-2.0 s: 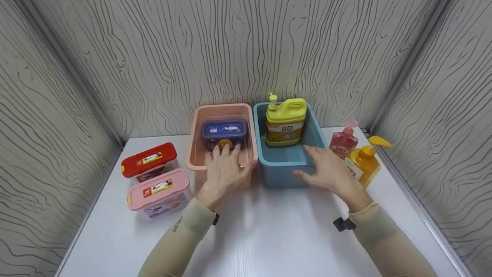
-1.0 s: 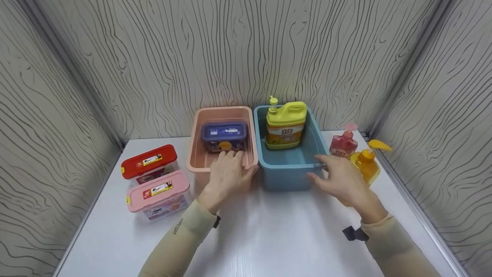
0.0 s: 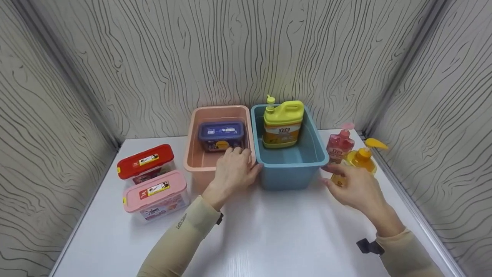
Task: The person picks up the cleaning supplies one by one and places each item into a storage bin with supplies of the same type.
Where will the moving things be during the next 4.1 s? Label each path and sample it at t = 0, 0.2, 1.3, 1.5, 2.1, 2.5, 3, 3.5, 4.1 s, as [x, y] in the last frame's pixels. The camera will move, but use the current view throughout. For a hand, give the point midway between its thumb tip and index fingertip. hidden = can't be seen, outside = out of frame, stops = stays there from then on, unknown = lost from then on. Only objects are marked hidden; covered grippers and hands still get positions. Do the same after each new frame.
left hand: [261, 167] [263, 169] [270, 159] stops
right hand: [331, 180] [337, 181] [371, 172] [372, 170] [372, 165] [371, 161] [370, 159] stops

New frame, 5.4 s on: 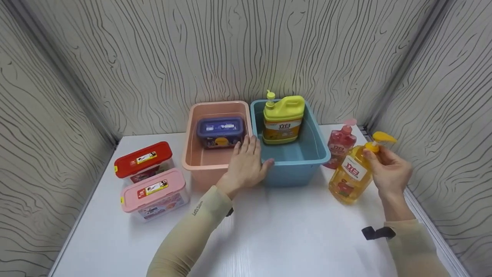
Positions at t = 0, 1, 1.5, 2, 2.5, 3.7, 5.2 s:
orange dish soap pump bottle: [354, 172] [361, 160] [362, 152] [358, 149] [359, 145] [342, 134] [306, 120]
right hand: [376, 152] [383, 138] [385, 129] [379, 124] [380, 119] [362, 107] [316, 95]

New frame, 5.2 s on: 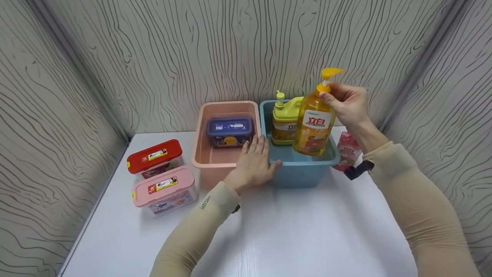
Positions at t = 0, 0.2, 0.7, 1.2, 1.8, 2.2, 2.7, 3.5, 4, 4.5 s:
orange dish soap pump bottle: [315, 121] [313, 120] [303, 118] [294, 123] [283, 125] [280, 127] [280, 130] [280, 134] stops
right hand: [326, 95] [323, 94] [312, 96] [300, 102] [289, 105] [286, 107] [285, 110] [286, 120] stops

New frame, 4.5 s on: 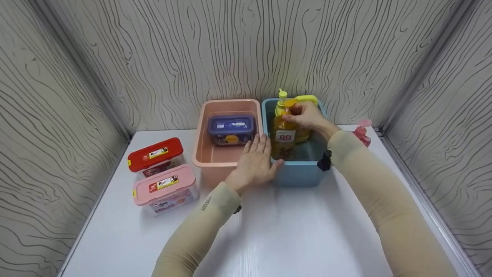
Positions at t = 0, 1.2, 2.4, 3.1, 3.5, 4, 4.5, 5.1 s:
right hand: [290, 120] [301, 128] [322, 140] [333, 142] [340, 142] [349, 143] [361, 141] [372, 138]

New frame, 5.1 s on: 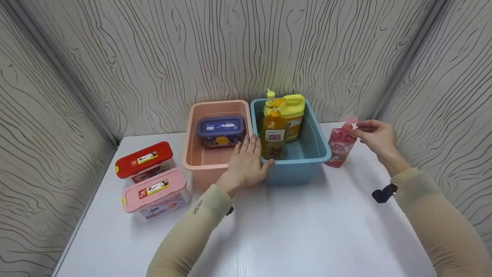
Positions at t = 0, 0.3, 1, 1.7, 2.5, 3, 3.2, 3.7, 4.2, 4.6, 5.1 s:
pink dish soap pump bottle: [341, 145] [341, 145] [341, 145] [341, 145] [341, 144] [341, 144] [341, 144] [344, 143] [347, 138] [349, 133] [349, 123]
right hand: [359, 134] [359, 133] [353, 133] [352, 133] [351, 134] [352, 133] [353, 132] [357, 129] [360, 123] [362, 116] [364, 104]

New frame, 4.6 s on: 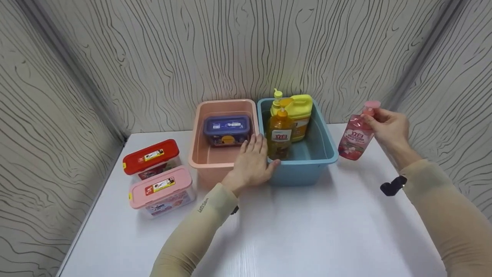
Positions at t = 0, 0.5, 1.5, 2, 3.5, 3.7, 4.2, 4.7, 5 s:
pink dish soap pump bottle: [357, 135] [358, 125] [354, 112] [341, 110] [314, 124] [314, 126] [312, 130] [312, 134] [312, 135]
right hand: [370, 118] [373, 106] [368, 91] [355, 88] [323, 107] [323, 110] [321, 115] [320, 119] [320, 122]

